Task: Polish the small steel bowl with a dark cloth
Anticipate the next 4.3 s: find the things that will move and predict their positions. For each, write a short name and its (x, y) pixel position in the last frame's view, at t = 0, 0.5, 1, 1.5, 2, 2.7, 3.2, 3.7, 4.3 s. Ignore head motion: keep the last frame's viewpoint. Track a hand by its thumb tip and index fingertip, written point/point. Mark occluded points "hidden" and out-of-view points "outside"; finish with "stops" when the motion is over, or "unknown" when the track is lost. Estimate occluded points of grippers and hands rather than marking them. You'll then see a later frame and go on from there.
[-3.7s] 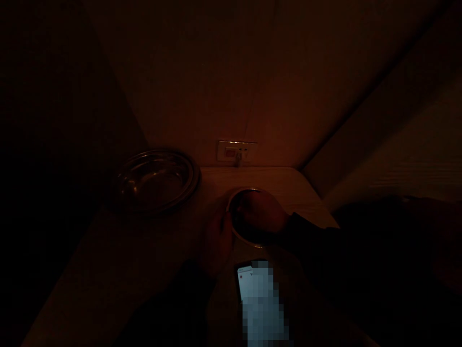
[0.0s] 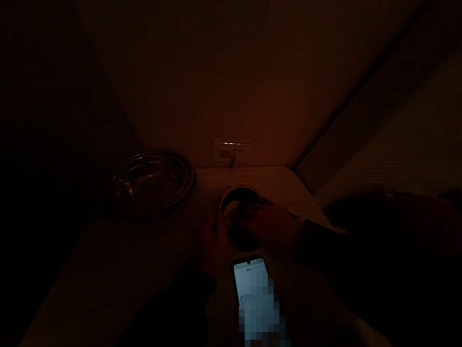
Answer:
dark cloth: (239, 226) (236, 234) (238, 227) (239, 233) (236, 230) (238, 232) (229, 230) (221, 226) (226, 224)
left hand: (220, 211)/(222, 198) (218, 214)/(220, 200) (219, 213)/(222, 199) (219, 213)/(223, 199) (217, 210)/(222, 197) (214, 205)/(217, 195) (211, 204)/(215, 194) (208, 202)/(213, 192) (211, 201)/(220, 199)
right hand: (247, 229)/(239, 229) (233, 232)/(222, 231) (259, 245)/(237, 238) (256, 251)/(237, 235) (252, 253)/(234, 237) (251, 253)/(235, 236) (238, 252)/(226, 231) (226, 249)/(214, 227) (236, 240)/(224, 222)

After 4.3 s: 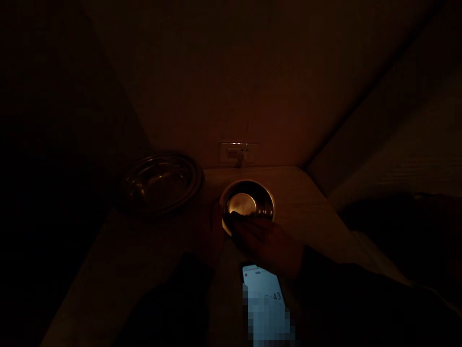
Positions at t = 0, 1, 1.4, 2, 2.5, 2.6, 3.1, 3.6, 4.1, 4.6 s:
small steel bowl: (248, 210) (247, 213) (244, 214) (246, 214) (242, 210) (242, 210) (245, 210) (239, 205) stops
left hand: (217, 202)/(226, 200) (220, 203)/(224, 196) (219, 203)/(223, 195) (220, 204)/(224, 196) (216, 201)/(220, 194) (216, 200)/(220, 194) (215, 198)/(223, 198) (214, 200)/(218, 193) (213, 201)/(217, 196) (212, 200)/(218, 197)
right hand: (242, 241)/(231, 222) (236, 248)/(226, 230) (244, 248)/(235, 229) (242, 249)/(230, 228) (231, 248)/(221, 227) (236, 247)/(224, 225) (244, 240)/(230, 229) (233, 244)/(222, 219) (228, 243)/(216, 222) (227, 241)/(217, 222)

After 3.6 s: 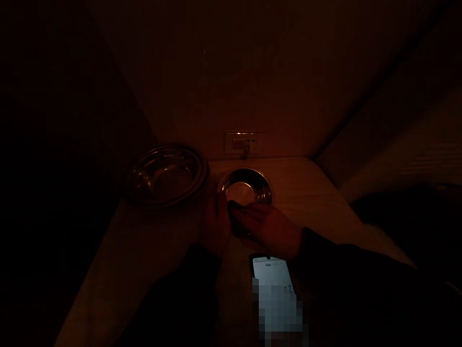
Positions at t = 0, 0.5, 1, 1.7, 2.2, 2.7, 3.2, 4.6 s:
small steel bowl: (246, 197) (247, 200) (246, 200) (250, 200) (244, 198) (244, 198) (236, 189) (253, 182)
dark cloth: (236, 217) (234, 215) (234, 216) (238, 218) (236, 220) (238, 217) (230, 210) (243, 203)
left hand: (221, 192)/(224, 185) (219, 193)/(223, 188) (219, 192)/(224, 189) (221, 195)/(225, 188) (218, 192)/(223, 185) (217, 192)/(221, 187) (212, 190)/(214, 182) (226, 178)/(229, 177)
right hand: (240, 236)/(229, 211) (235, 235)/(223, 214) (235, 233)/(224, 214) (239, 238)/(227, 217) (239, 233)/(227, 216) (247, 230)/(234, 213) (231, 218)/(218, 203) (245, 213)/(233, 198)

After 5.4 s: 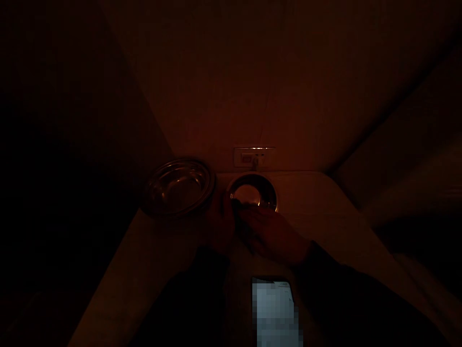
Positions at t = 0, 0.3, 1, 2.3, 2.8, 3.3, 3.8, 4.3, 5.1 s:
right hand: (245, 234)/(235, 211) (252, 236)/(241, 214) (253, 228)/(241, 208) (250, 240)/(241, 222) (248, 237)/(236, 215) (258, 235)/(245, 215) (255, 232)/(245, 213) (253, 234)/(243, 215) (251, 235)/(242, 216)

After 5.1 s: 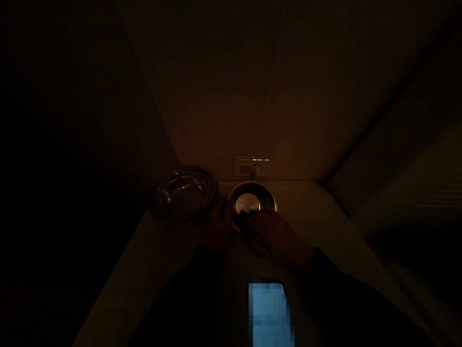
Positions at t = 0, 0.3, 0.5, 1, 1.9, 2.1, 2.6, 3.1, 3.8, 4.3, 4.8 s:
small steel bowl: (253, 207) (252, 210) (254, 212) (253, 220) (245, 215) (246, 217) (247, 214) (253, 208) (245, 207) (249, 209) (252, 214)
dark cloth: (243, 225) (242, 228) (243, 232) (241, 239) (231, 236) (240, 234) (236, 231) (244, 227) (235, 228) (235, 225) (243, 232)
left hand: (230, 200)/(236, 198) (230, 201)/(237, 203) (231, 203)/(238, 206) (229, 207)/(236, 208) (220, 207)/(226, 200) (224, 208)/(228, 199) (223, 206)/(226, 198) (229, 206)/(233, 197) (224, 205)/(228, 198) (225, 205)/(232, 204) (228, 206)/(235, 207)
right hand: (247, 238)/(240, 220) (244, 242)/(235, 221) (246, 244)/(238, 225) (240, 243)/(235, 232) (231, 249)/(220, 227) (248, 249)/(236, 229) (240, 246)/(229, 223) (253, 240)/(243, 224) (242, 237)/(230, 218) (235, 234)/(227, 215) (247, 246)/(239, 227)

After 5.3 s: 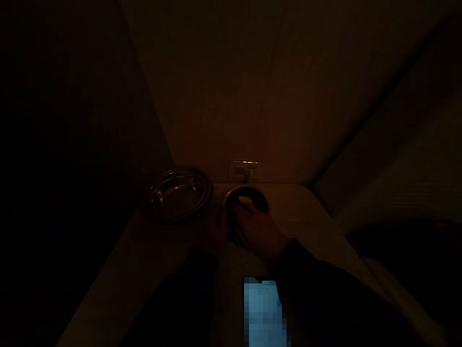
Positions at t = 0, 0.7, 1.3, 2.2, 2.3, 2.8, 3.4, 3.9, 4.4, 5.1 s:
small steel bowl: (246, 212) (247, 212) (249, 214) (253, 204) (252, 204) (247, 208) (246, 214) stops
dark cloth: (235, 221) (235, 226) (238, 230) (240, 224) (240, 226) (242, 228) (241, 232) (234, 230) (235, 227) (233, 232)
right hand: (236, 223)/(230, 205) (238, 233)/(227, 216) (242, 245)/(230, 225) (247, 234)/(239, 214) (245, 234)/(237, 214) (248, 238)/(240, 223) (249, 243)/(238, 227) (242, 245)/(228, 226) (240, 240)/(231, 219) (239, 248)/(227, 228)

